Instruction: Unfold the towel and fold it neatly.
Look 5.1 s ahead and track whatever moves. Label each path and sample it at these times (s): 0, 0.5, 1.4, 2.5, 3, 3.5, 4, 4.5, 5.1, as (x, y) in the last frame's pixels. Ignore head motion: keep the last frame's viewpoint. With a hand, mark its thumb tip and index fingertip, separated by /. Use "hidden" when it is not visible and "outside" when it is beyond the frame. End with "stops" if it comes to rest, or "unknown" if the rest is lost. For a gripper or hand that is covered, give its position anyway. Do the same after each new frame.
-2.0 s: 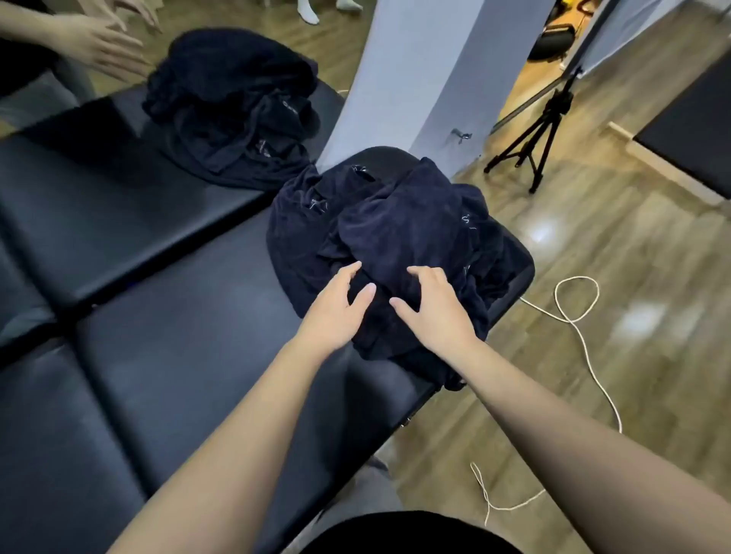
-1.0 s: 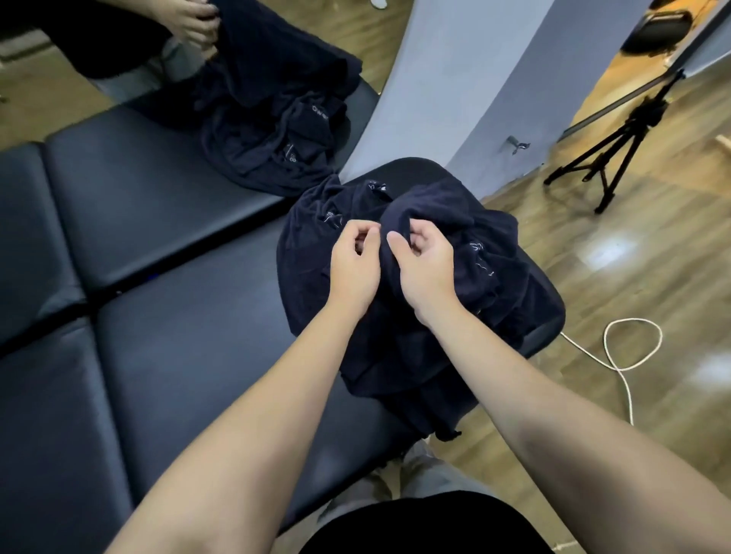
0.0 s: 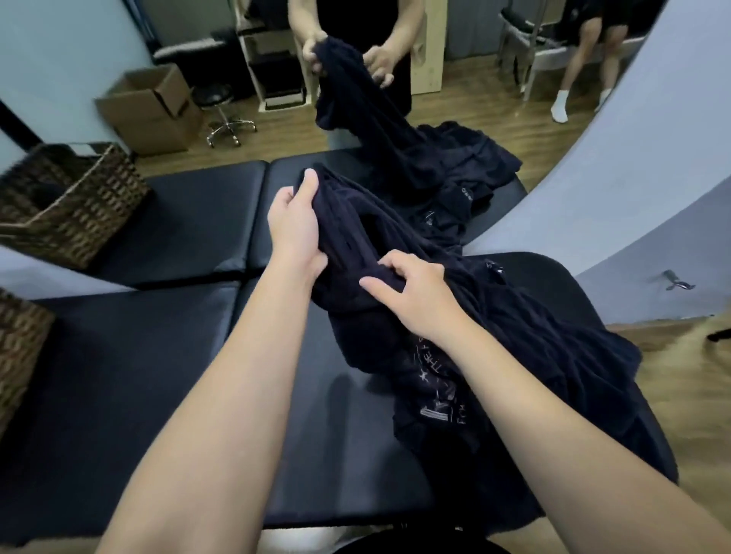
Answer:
dark navy towel with white logo: (388, 308) (360, 285) (251, 344) (257, 302) (266, 303) (295, 292) (307, 336) (267, 308) (247, 264)
left hand: (315, 169)/(304, 200) (275, 174)/(249, 199) (220, 228)/(201, 252) (173, 228)/(157, 241) (160, 217)/(117, 236) (119, 212)/(72, 237) (274, 209)/(281, 198) (141, 103)/(148, 119) (197, 179)/(195, 197)
right hand: (361, 279)/(376, 280) (397, 163)/(396, 184) (228, 255)/(249, 263) (325, 148)/(334, 178) (344, 158)/(353, 192) (428, 149)/(420, 185) (290, 194)/(288, 213) (289, 288)/(291, 285) (274, 136)/(302, 154)

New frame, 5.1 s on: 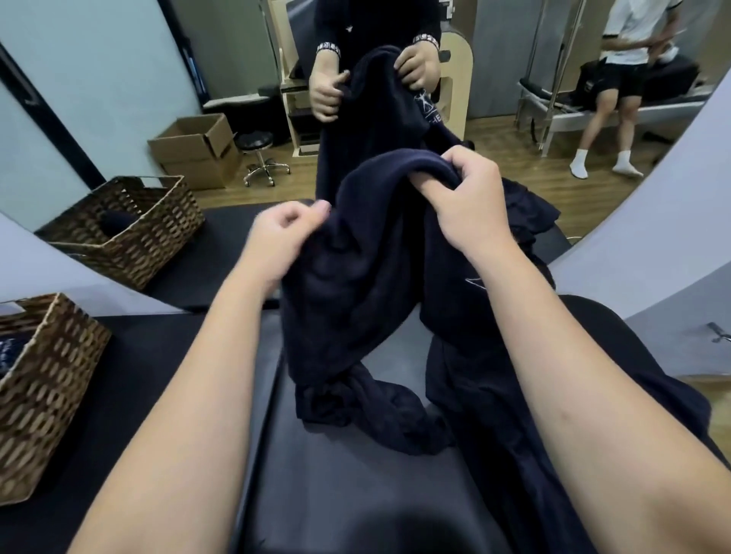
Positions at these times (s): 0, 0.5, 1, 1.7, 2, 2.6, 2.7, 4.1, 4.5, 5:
dark navy towel with white logo: (371, 286) (371, 326) (375, 306) (401, 321) (395, 320) (390, 320) (391, 319) (373, 305) (371, 310) (383, 308)
left hand: (338, 209)/(329, 224) (340, 172)/(339, 176) (312, 195)/(297, 194) (388, 207)/(392, 195) (350, 174)/(368, 182) (334, 167)/(325, 163) (348, 166)/(328, 163) (266, 139)/(256, 190) (241, 136)/(272, 188) (297, 205)/(309, 196)
right hand: (411, 176)/(432, 192) (385, 265)/(394, 270) (432, 175)/(402, 193) (494, 132)/(422, 157) (374, 226)/(393, 192) (397, 210)/(379, 194) (397, 201)/(376, 190) (459, 195)/(459, 220) (464, 184)/(483, 223) (490, 155)/(483, 189)

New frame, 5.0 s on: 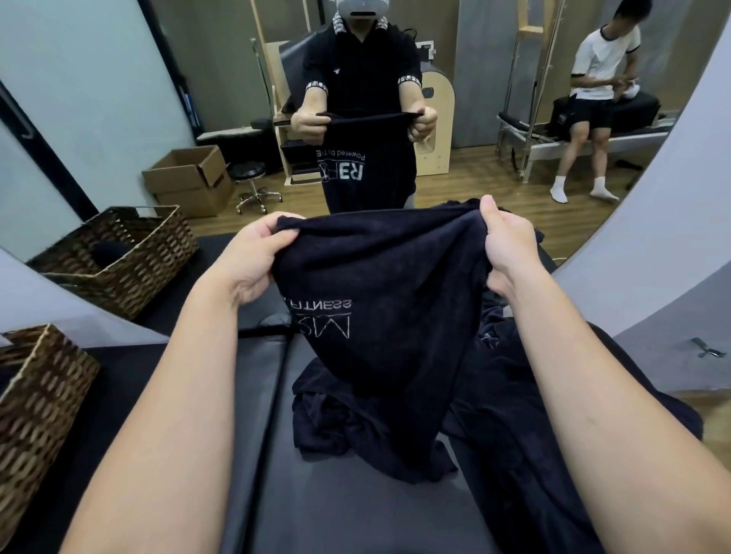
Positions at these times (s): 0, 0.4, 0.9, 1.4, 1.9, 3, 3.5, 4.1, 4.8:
dark navy towel with white logo: (383, 331) (379, 329) (373, 333) (358, 327) (349, 340) (336, 358) (363, 424) hidden hidden
left hand: (298, 234)/(310, 225) (280, 218)/(268, 210) (254, 205)/(258, 229) (231, 190)/(236, 190) (247, 225)/(243, 232) (230, 240)/(218, 262) (177, 257)/(165, 291) unknown
right hand: (478, 186)/(473, 217) (467, 204)/(471, 247) (442, 222)/(467, 252) (437, 250)/(446, 256) (457, 226)/(450, 241) (463, 268)/(451, 274) (556, 303)/(546, 320) unknown

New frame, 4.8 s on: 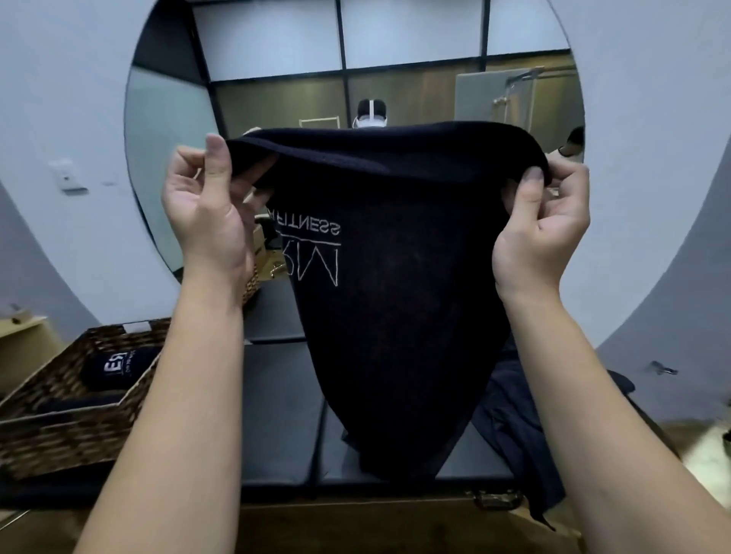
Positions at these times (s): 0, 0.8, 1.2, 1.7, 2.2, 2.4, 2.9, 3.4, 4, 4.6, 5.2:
dark navy towel with white logo: (388, 286) (355, 357) (363, 401) (366, 410) (365, 395) (361, 362) (360, 360) (362, 361) (364, 349) (366, 355) (356, 352)
left hand: (224, 143)/(219, 172) (301, 293)/(296, 300) (315, 363)/(310, 366) (333, 385)/(323, 403) (332, 372)/(326, 365) (320, 348)/(321, 358) (351, 374)/(350, 370) (350, 359)/(365, 387) (371, 377)/(371, 393) (357, 363)/(365, 378) (332, 347)/(336, 352)
right hand: (531, 177)/(532, 171) (393, 294)/(389, 291) (388, 363)/(388, 373) (381, 369)/(396, 389) (381, 364)/(387, 363) (387, 339)/(395, 341) (374, 372)/(381, 372) (349, 392)/(363, 396) (381, 334)/(371, 350) (373, 346)/(370, 362) (363, 349)/(362, 369)

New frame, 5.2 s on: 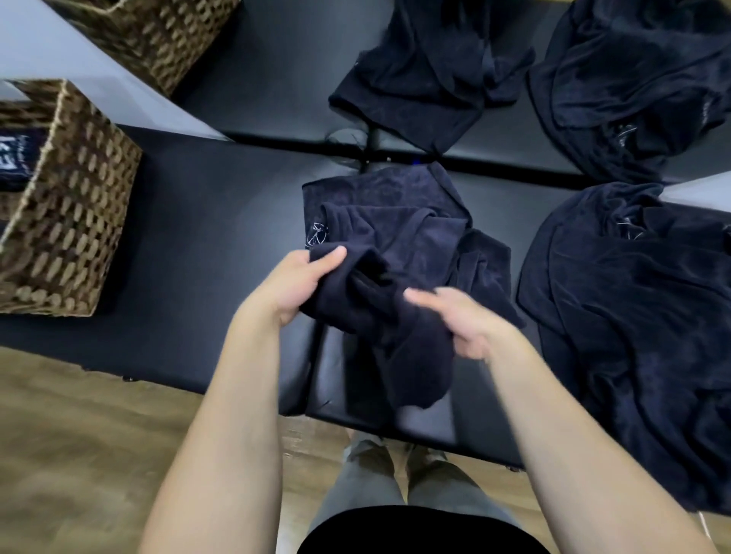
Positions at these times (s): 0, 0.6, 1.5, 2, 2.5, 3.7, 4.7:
dark navy towel with white logo: (394, 274) (390, 277) (416, 262) (407, 262) (405, 322) (407, 342) (391, 326)
left hand: (344, 259)/(352, 267) (340, 292)/(382, 330) (282, 237)/(318, 253) (348, 308)/(349, 313) (324, 333)/(350, 349) (362, 336)/(331, 332) (297, 304)/(281, 335)
right hand: (408, 288)/(399, 295) (435, 308)/(415, 316) (526, 214)/(486, 240) (432, 318)/(441, 323) (488, 319)/(471, 335) (453, 345)/(487, 329) (452, 325)/(485, 327)

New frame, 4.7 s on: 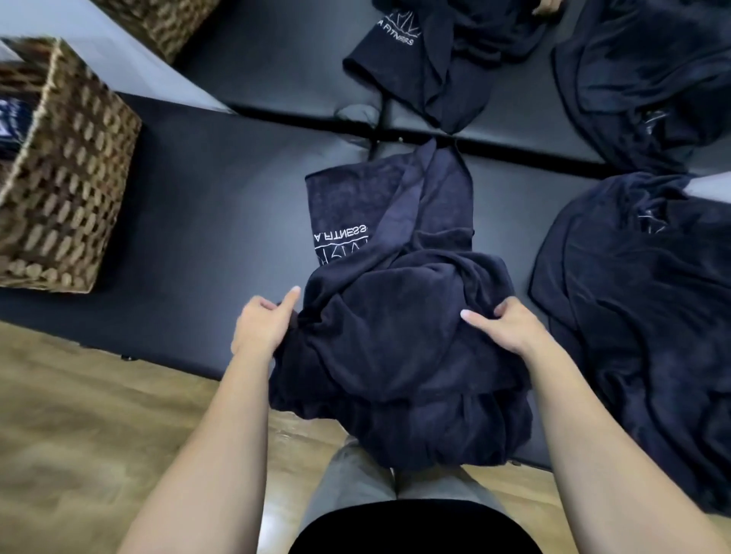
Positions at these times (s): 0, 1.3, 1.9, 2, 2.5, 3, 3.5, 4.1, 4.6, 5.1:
dark navy towel with white logo: (397, 314) (379, 293) (389, 239) (388, 262) (408, 287) (405, 285) (404, 273) (375, 167) (429, 111) outside
left hand: (301, 288)/(284, 320) (303, 338)/(290, 358) (206, 149)/(231, 146) (261, 203)/(273, 204) (176, 149)/(190, 153) (97, 114)/(124, 130) (98, 39)/(145, 57) outside outside unknown
right hand: (461, 316)/(494, 318) (483, 328)/(532, 332) (609, 133)/(545, 152) (526, 194)/(490, 217) (628, 143)/(577, 162) (659, 122)/(610, 134) (676, 90)/(658, 85) outside outside unknown

